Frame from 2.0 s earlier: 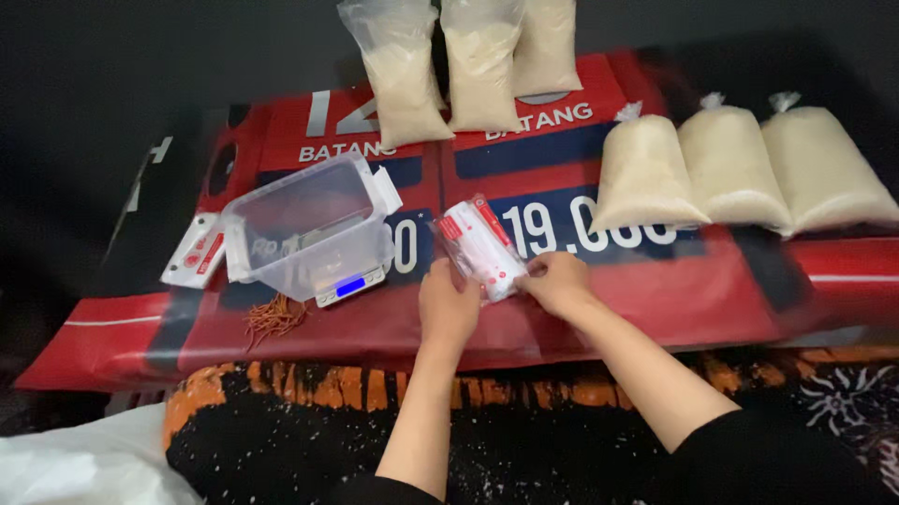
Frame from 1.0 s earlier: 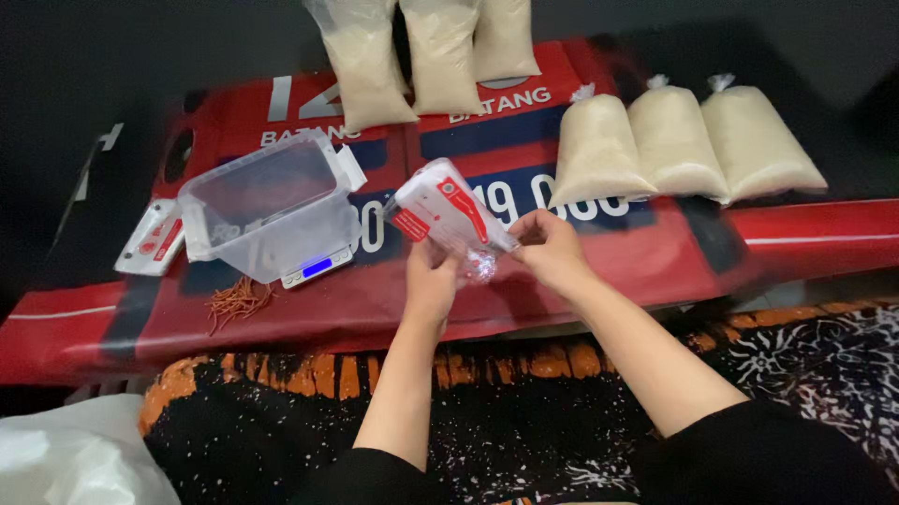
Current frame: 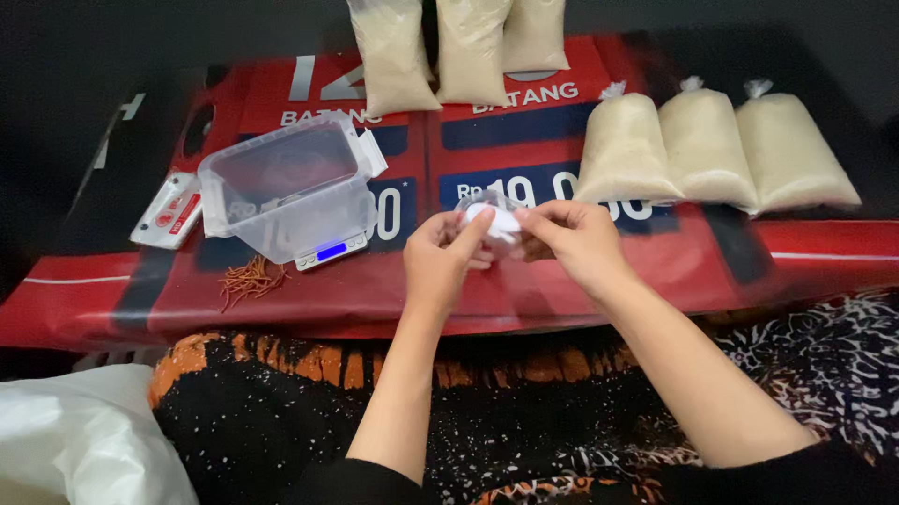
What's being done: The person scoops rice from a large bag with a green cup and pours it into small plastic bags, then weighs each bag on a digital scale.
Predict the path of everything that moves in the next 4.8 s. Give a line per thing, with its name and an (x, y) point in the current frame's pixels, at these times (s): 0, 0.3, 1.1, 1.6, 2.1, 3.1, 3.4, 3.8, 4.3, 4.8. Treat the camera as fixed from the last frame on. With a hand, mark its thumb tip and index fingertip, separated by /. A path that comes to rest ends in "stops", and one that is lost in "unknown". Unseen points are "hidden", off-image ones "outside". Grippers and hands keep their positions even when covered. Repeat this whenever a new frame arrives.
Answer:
red-and-white packet of plastic bags: (492, 224) (484, 230) (484, 239) (496, 248) (499, 243) (498, 246) (507, 245) (491, 234) (447, 187) (476, 212)
clear plastic bag: hidden hidden hidden hidden hidden hidden (498, 222) (516, 203) (579, 177) (608, 258)
left hand: (477, 210)/(477, 215) (470, 220)/(467, 221) (484, 229)/(485, 220) (499, 233)/(495, 226) (495, 229)/(492, 224) (497, 222)/(491, 226) (495, 226)/(485, 225) (480, 211)/(468, 199) (443, 183)/(433, 178) (482, 239)/(457, 220)
right hand: (523, 214)/(519, 226) (530, 212)/(539, 217) (500, 238)/(495, 231) (509, 241)/(514, 237) (515, 224)/(521, 220) (508, 239)/(521, 232) (516, 211)/(520, 210) (564, 157)/(552, 165) (715, 85)/(694, 101) (620, 153)/(613, 164)

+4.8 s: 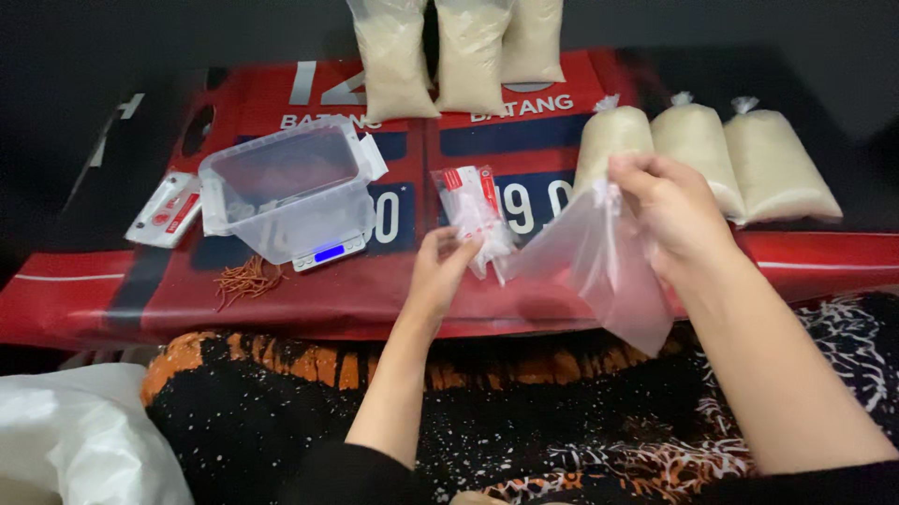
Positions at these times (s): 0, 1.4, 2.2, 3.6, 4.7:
red-and-white packet of plastic bags: (475, 217) (457, 266) stops
clear plastic bag: (604, 264) (355, 236) outside outside outside
left hand: (480, 244)/(456, 225) (280, 225)/(209, 214) outside outside outside
right hand: (616, 162)/(610, 172) (390, 178)/(384, 186) outside outside outside

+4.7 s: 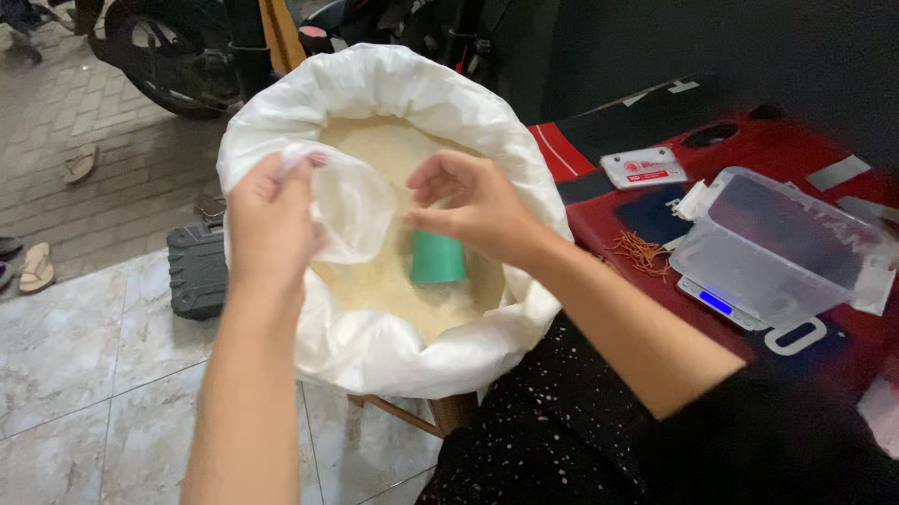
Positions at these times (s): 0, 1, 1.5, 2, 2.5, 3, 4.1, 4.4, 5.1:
clear plastic bag: (344, 206) (337, 214) (351, 186) (404, 231) (381, 249) (328, 211) (396, 234) (397, 249) (364, 239)
green cup: (438, 257) (428, 288) (432, 243) (438, 177) (389, 166) (436, 267) (415, 147) (389, 144) (424, 175)
left hand: (306, 163)/(325, 160) (303, 175)/(322, 173) (315, 147)/(333, 163) (376, 185)/(407, 204) (342, 182)/(379, 204) (274, 139)/(313, 151) (354, 158)/(378, 177) (346, 166)/(368, 180) (331, 165)/(345, 171)
right hand: (407, 235)/(407, 197) (426, 307)/(430, 254) (446, 208)/(456, 222) (424, 184)/(483, 133) (417, 223)/(425, 140) (445, 294)/(435, 235) (403, 146)/(475, 97) (374, 177)/(435, 105) (431, 213)/(449, 154)

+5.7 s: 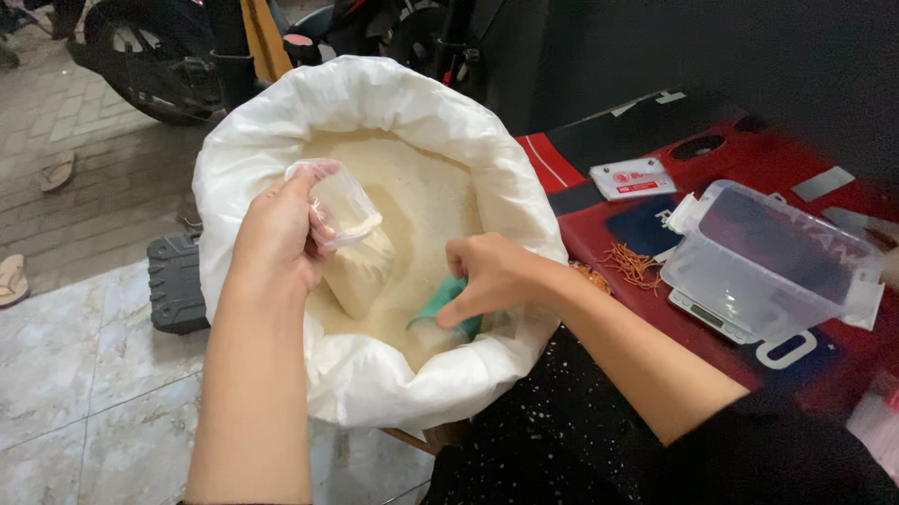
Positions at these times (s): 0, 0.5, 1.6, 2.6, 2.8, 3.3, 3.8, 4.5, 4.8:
clear plastic bag: (351, 245) (368, 248) (377, 255) (397, 237) (403, 228) (411, 225) (409, 230) (412, 214) (524, 157)
green cup: (447, 309) (453, 188) (450, 275) stops
left hand: (304, 165)/(335, 170) (331, 171)/(357, 175) (341, 173)/(364, 181) (383, 150)/(378, 149) (377, 132)/(379, 138) (391, 146)/(389, 129) (405, 148)/(396, 133) (393, 107)/(394, 116) outside/(563, 15)
right hand: (449, 322)/(469, 283) (460, 168)/(509, 168) (420, 221)/(439, 222) (454, 136)/(474, 148) (455, 153)/(480, 141) (439, 142)/(460, 146) (404, 163)/(423, 132) (468, 114)/(445, 96) (501, 173)/(489, 128)

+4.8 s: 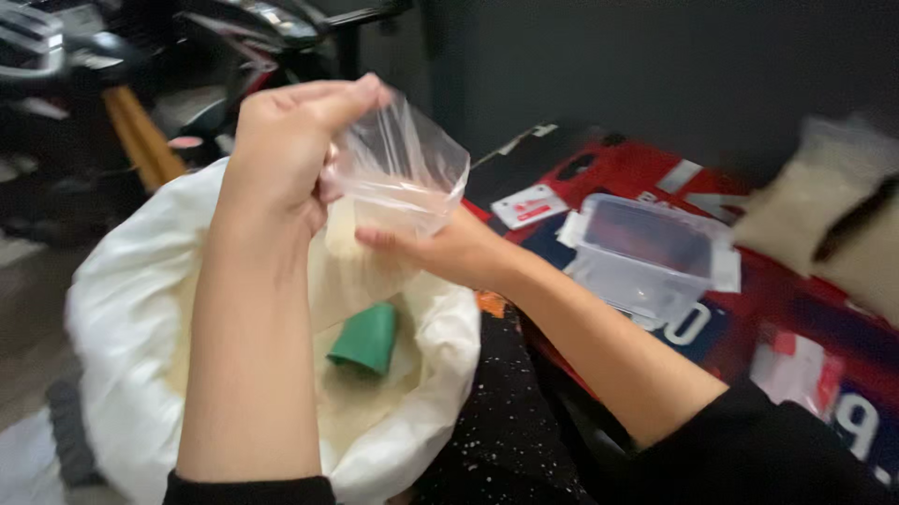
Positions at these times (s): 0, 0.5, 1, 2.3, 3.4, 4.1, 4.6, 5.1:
clear plastic bag: (382, 217) (640, 219) (774, 183) (362, 189) (672, 210) (664, 225) (650, 235) (647, 242)
left hand: (367, 85)/(379, 98) (717, 71)/(709, 92) (648, 158)/(660, 210) (250, 235)/(315, 192) (528, 199)/(582, 209) (593, 193)/(596, 209) (611, 197)/(618, 200) (626, 211)/(628, 221)
right hand: (364, 237)/(350, 197) (650, 188)/(631, 168) (850, 138)/(832, 136) (384, 146)/(372, 138) (692, 171)/(682, 186) (670, 202)/(690, 214) (691, 237)/(704, 245) (704, 221)/(697, 224)

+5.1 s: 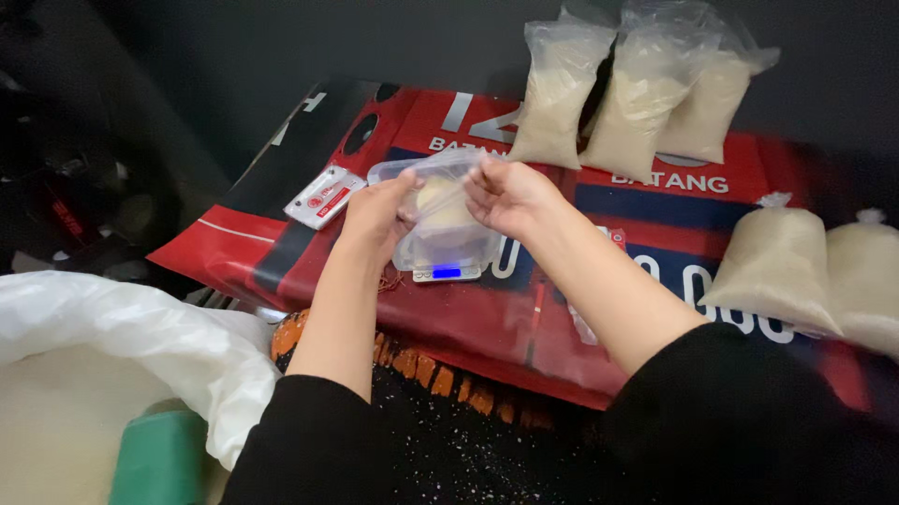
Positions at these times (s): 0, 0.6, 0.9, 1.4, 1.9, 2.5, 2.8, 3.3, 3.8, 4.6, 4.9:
clear plastic bag: (442, 201) (443, 200) (453, 209) (448, 203) (448, 203) (448, 203) (448, 203) (448, 203) (448, 203) (453, 205) (464, 194)
green cup: (162, 460) (162, 460) (162, 460) (162, 460) (148, 461) outside outside (67, 485) (315, 248) (518, 160) (518, 138)
left hand: (409, 177)/(416, 187) (392, 146)/(381, 168) (442, 187)/(433, 177) (348, 198)/(335, 189) outside outside outside outside (109, 225)/(219, 219) (443, 169)/(447, 153) (461, 223)/(451, 191)
right hand: (484, 160)/(480, 166) (495, 136)/(497, 150) (466, 187)/(470, 173) (405, 210)/(411, 188) outside/(156, 448) outside (77, 495)/(107, 477) (76, 445)/(103, 432) (348, 235)/(355, 233) (536, 137)/(534, 143) (528, 115)/(544, 120)

